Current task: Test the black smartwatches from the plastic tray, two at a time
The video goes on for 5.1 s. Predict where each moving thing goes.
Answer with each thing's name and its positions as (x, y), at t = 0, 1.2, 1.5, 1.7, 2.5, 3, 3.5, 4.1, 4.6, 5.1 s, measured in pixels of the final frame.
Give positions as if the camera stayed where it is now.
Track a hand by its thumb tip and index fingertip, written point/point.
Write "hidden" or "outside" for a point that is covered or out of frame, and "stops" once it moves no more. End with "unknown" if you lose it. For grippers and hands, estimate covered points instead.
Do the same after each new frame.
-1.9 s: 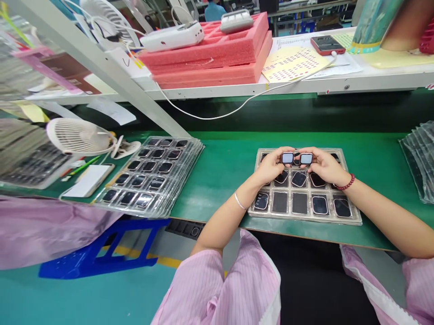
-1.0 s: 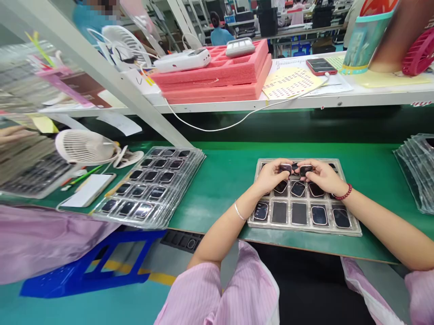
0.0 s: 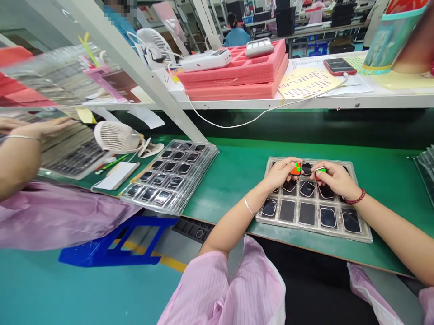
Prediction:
left hand: (298, 165)/(303, 162) (305, 176)/(304, 170) (303, 178)/(304, 167) (303, 178)/(305, 166) (300, 174)/(304, 163) (300, 179)/(305, 165) (303, 180)/(302, 159) (298, 163)/(301, 161) (302, 176)/(305, 164) (301, 176)/(305, 165)
right hand: (313, 174)/(312, 173) (314, 173)/(306, 169) (315, 177)/(306, 166) (315, 179)/(308, 168) (316, 177)/(308, 167) (315, 179)/(305, 165) (311, 179)/(309, 158) (327, 159)/(315, 158) (314, 177)/(310, 167) (314, 178)/(309, 169)

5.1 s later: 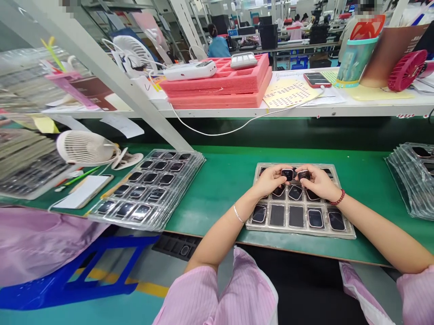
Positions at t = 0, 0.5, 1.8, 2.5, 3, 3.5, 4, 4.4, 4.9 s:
black smartwatch: (288, 175) (287, 174) (286, 174) (284, 175) (285, 172) (285, 174) (281, 168) hidden (292, 173)
right hand: (301, 181)/(296, 173) (300, 181)/(296, 171) (301, 180)/(296, 172) (301, 180)/(296, 172) (301, 181)/(296, 171) (302, 180)/(297, 173) (302, 181)/(297, 172) (314, 167)/(302, 161) unknown

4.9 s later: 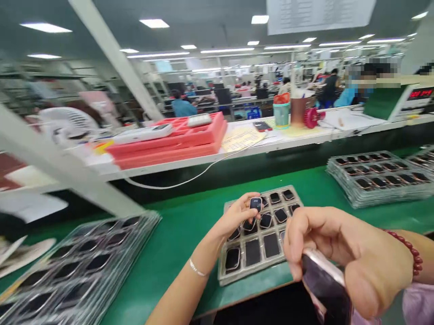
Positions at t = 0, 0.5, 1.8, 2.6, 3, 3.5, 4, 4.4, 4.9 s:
black smartwatch: (327, 287) (277, 204) (269, 200) (267, 202) (268, 200) (268, 201) (267, 201) (268, 201) (270, 198)
left hand: (260, 211)/(259, 195) (260, 208)/(255, 199) (256, 208)/(256, 200) (258, 207)/(256, 200) (256, 212)/(256, 200) (256, 210)/(256, 201) (255, 214)/(256, 200) (255, 213)/(254, 199) (252, 204)/(252, 194)

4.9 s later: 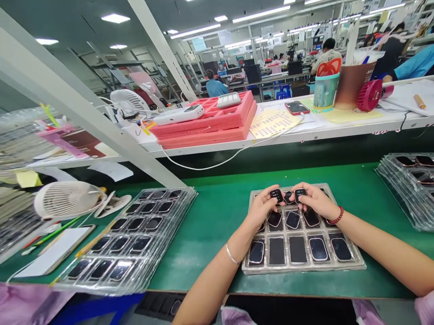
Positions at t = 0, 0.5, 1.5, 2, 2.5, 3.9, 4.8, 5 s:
black smartwatch: (276, 196) (282, 200) (279, 199) (281, 199) (279, 195) hidden (276, 249) (276, 249)
black smartwatch: (300, 195) (293, 197) (290, 202) (290, 201) (294, 194) hidden (297, 248) (297, 248)
black smartwatch: (319, 249) (319, 249) (319, 249) (319, 249) (319, 249) (320, 247) (296, 189) (295, 189)
black smartwatch: (342, 249) (342, 249) (342, 249) (342, 249) (342, 249) (342, 249) (310, 183) (312, 187)
left hand: (280, 198)/(279, 186) (282, 201)/(282, 186) (288, 206)/(284, 191) (288, 205)/(284, 191) (283, 200)/(282, 189) (313, 252)/(309, 240) (302, 192)/(302, 187) (298, 193)/(302, 184)
right hand: (296, 200)/(292, 192) (295, 199)/(288, 187) (293, 206)/(287, 196) (293, 206)/(286, 195) (295, 199)/(288, 187) (345, 248)/(346, 247) (308, 186)/(306, 181) (308, 186)/(305, 182)

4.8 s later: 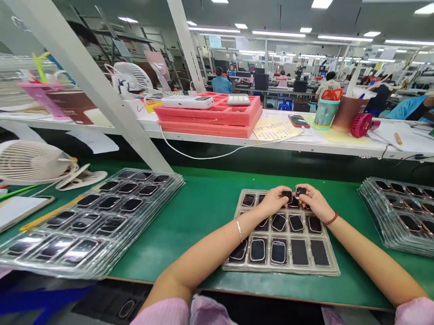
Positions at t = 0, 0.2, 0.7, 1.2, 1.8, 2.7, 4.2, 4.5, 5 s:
left hand: (292, 199)/(293, 194) (288, 200)/(293, 192) (290, 192)/(290, 184) (285, 199)/(289, 185) (287, 198)/(291, 190) (289, 197)/(291, 193) (289, 200)/(290, 190) (282, 196)/(289, 188) (284, 200)/(289, 190)

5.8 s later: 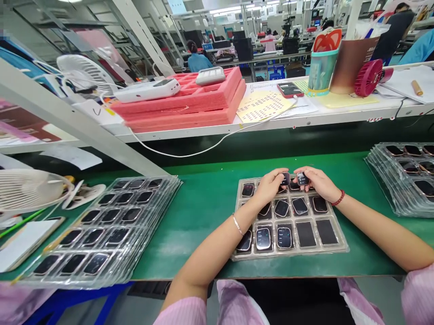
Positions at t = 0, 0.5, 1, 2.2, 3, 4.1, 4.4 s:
left hand: (285, 178)/(289, 170) (287, 181)/(291, 174) (286, 181)/(292, 176) (286, 184)/(290, 173) stops
right hand: (300, 174)/(295, 173) (299, 178)/(294, 173) (299, 178)/(294, 175) (299, 183)/(292, 171) stops

